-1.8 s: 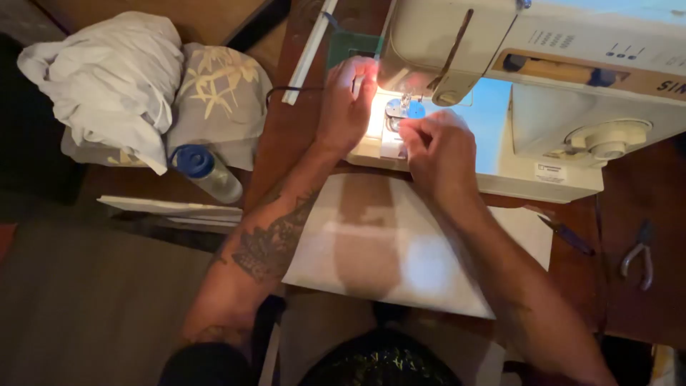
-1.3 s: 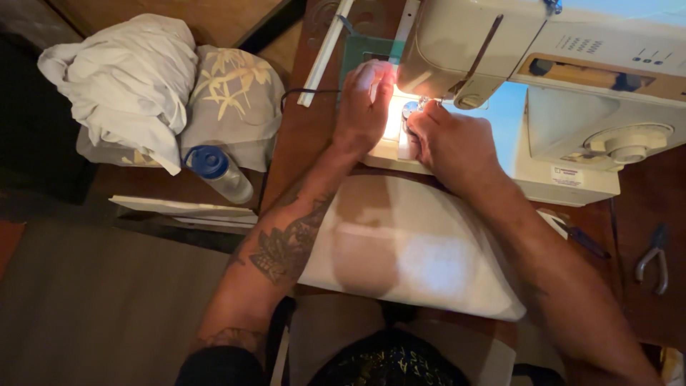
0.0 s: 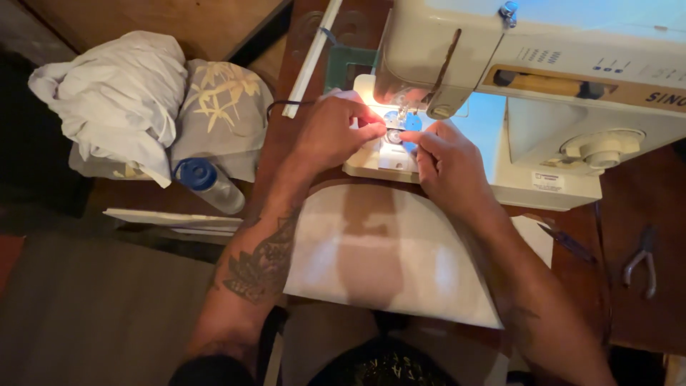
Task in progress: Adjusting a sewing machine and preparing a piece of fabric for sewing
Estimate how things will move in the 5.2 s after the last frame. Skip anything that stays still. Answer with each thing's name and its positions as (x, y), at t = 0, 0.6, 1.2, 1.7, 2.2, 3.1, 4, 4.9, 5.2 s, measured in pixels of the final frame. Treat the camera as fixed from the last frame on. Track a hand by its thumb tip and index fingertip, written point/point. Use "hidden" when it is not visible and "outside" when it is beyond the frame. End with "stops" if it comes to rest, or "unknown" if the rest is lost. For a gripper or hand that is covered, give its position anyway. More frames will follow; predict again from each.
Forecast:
metal bobbin cover slide plate: (396, 160) (396, 160) (396, 160) (396, 160) (396, 160) (396, 160) (400, 146) stops
left hand: (387, 129)/(381, 123) (387, 137)/(381, 136) (396, 148)/(388, 148) (392, 148)/(392, 146) (390, 145)/(389, 143) (358, 107)/(354, 113) (364, 106)/(361, 108) (384, 114)/(380, 111) (369, 118)/(366, 120)
right hand: (416, 149)/(401, 138) (413, 152)/(396, 138) (413, 151)/(398, 142) (411, 149)/(402, 146) (415, 146)/(401, 145) (419, 152)/(400, 140) (394, 157)/(428, 139) (412, 144)/(427, 136) (416, 138)/(423, 135)

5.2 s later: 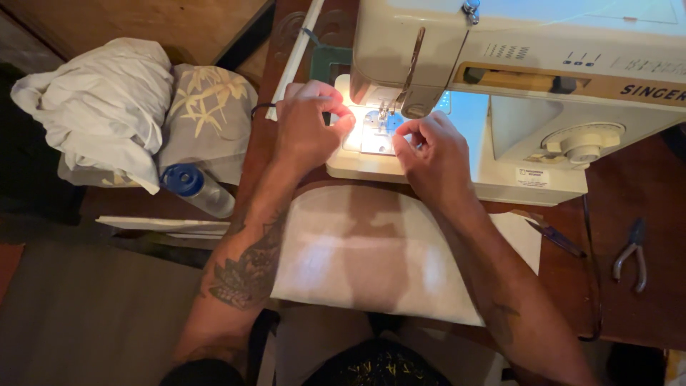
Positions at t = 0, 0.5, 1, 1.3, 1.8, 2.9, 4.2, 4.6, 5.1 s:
left hand: (348, 119)/(345, 121) (374, 118)/(368, 114) (364, 119)/(360, 118) (357, 116)/(352, 115) (340, 111)/(337, 115) (364, 116)/(352, 116) (380, 136)/(382, 130) (359, 133)/(357, 131) (359, 119)/(355, 116)
right hand: (395, 138)/(402, 134) (394, 123)/(395, 128) (409, 122)/(415, 137) (401, 133)/(402, 139) (405, 127)/(409, 134) (388, 120)/(395, 125) (392, 138)/(398, 136) (398, 133)/(405, 132) (388, 121)/(401, 128)

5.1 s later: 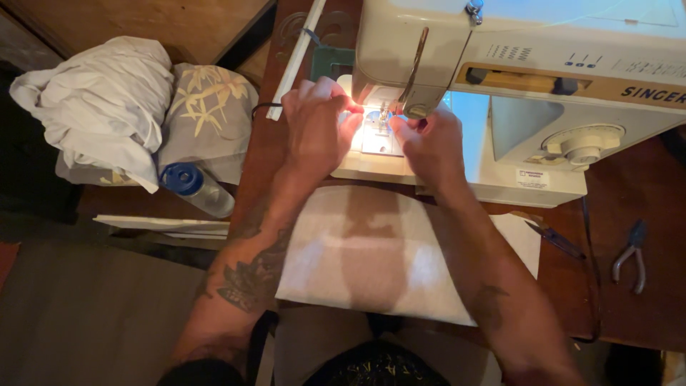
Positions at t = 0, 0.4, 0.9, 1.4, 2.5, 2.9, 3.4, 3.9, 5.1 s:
thin white sewing thread: hidden hidden hidden hidden (382, 128) (375, 134) (377, 123) (369, 143) (367, 177)
left hand: (359, 118)/(356, 115) (367, 119)/(363, 118) (384, 118)/(363, 119) (372, 117)/(365, 112) (370, 120)/(363, 113) (373, 121)/(368, 116) (372, 124)/(367, 119) (372, 127)/(365, 123) (358, 198)/(361, 201)
right hand: (388, 120)/(401, 127) (390, 117)/(404, 132) (392, 120)/(404, 131) (389, 127)/(395, 124) (396, 141)/(399, 140) (381, 151)/(380, 139) (388, 131)/(390, 130) (374, 161)/(376, 153) (548, 231)/(550, 226)

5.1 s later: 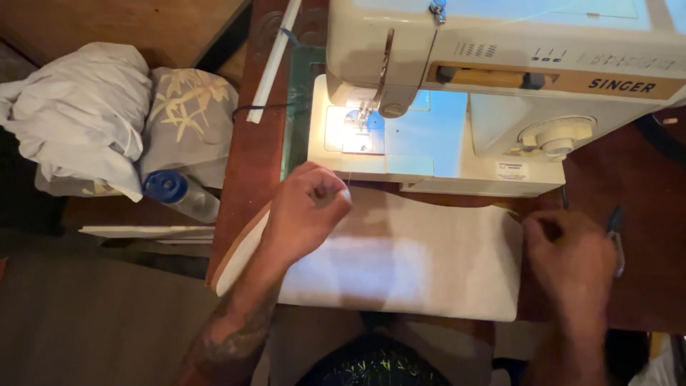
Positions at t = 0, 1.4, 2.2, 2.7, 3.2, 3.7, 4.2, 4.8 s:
dark blue thread snips: (536, 228) (536, 228) (536, 228) (536, 228) (570, 213) (380, 166) (360, 150) (379, 214)
thin white sewing thread: (349, 178) (373, 129) (369, 147) (366, 164) (370, 149) (349, 135) stops
left hand: (341, 199)/(344, 202) (353, 139)/(347, 142) (368, 150)/(371, 145) (359, 174)/(363, 172) (367, 161)/(369, 160) (338, 141)/(339, 135) stops
right hand: (532, 222)/(533, 217) (382, 140)/(389, 135) (369, 158)/(366, 125) (543, 246)/(550, 208) (580, 230)/(585, 229) (380, 168)/(373, 154) (361, 145)/(359, 155) (381, 219)/(385, 208)

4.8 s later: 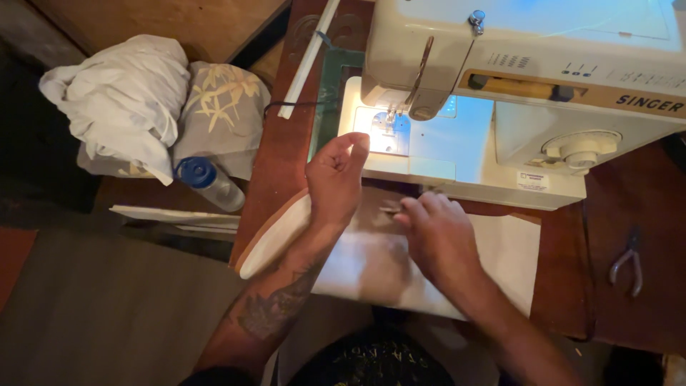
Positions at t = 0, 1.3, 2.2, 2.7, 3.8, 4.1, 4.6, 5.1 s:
dark blue thread snips: (399, 212) (414, 224) stops
thin white sewing thread: (373, 132) (380, 118) (370, 147) (377, 147) hidden hidden hidden hidden
left hand: (365, 140)/(365, 137) (358, 117)/(361, 114) (364, 135)/(387, 133) (360, 137)/(392, 125) (368, 136)/(389, 121) (369, 136)/(387, 122) (367, 130)/(380, 124) (370, 128)/(375, 127)
right hand: (400, 217)/(405, 207) (401, 129)/(406, 129) (363, 153)/(365, 151) (366, 154)/(371, 151) (400, 142)/(424, 153) (415, 139)/(427, 146) (405, 133)/(409, 137) (413, 127)/(418, 148)

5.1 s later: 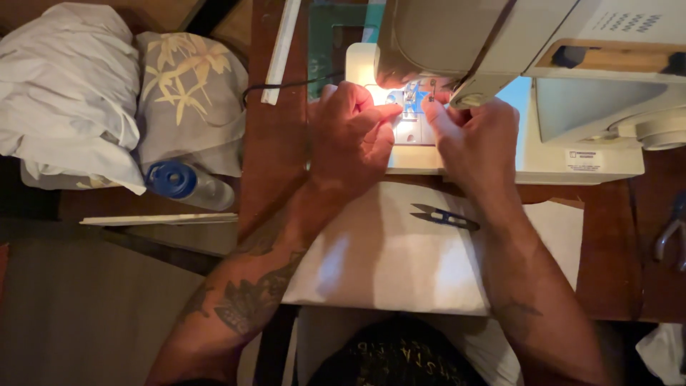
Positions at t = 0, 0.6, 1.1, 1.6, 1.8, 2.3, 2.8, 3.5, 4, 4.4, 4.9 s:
left hand: (387, 117)/(395, 116) (384, 116)/(392, 114) (382, 117)/(385, 98) stops
right hand: (437, 105)/(445, 133) (426, 100)/(442, 142) (417, 106)/(431, 132) (421, 108)/(431, 131) (421, 107)/(426, 125) (422, 107)/(429, 126) (413, 106)/(420, 120) (425, 106)/(429, 131) (422, 103)/(430, 128) (423, 100)/(426, 120) (425, 101)/(429, 127)

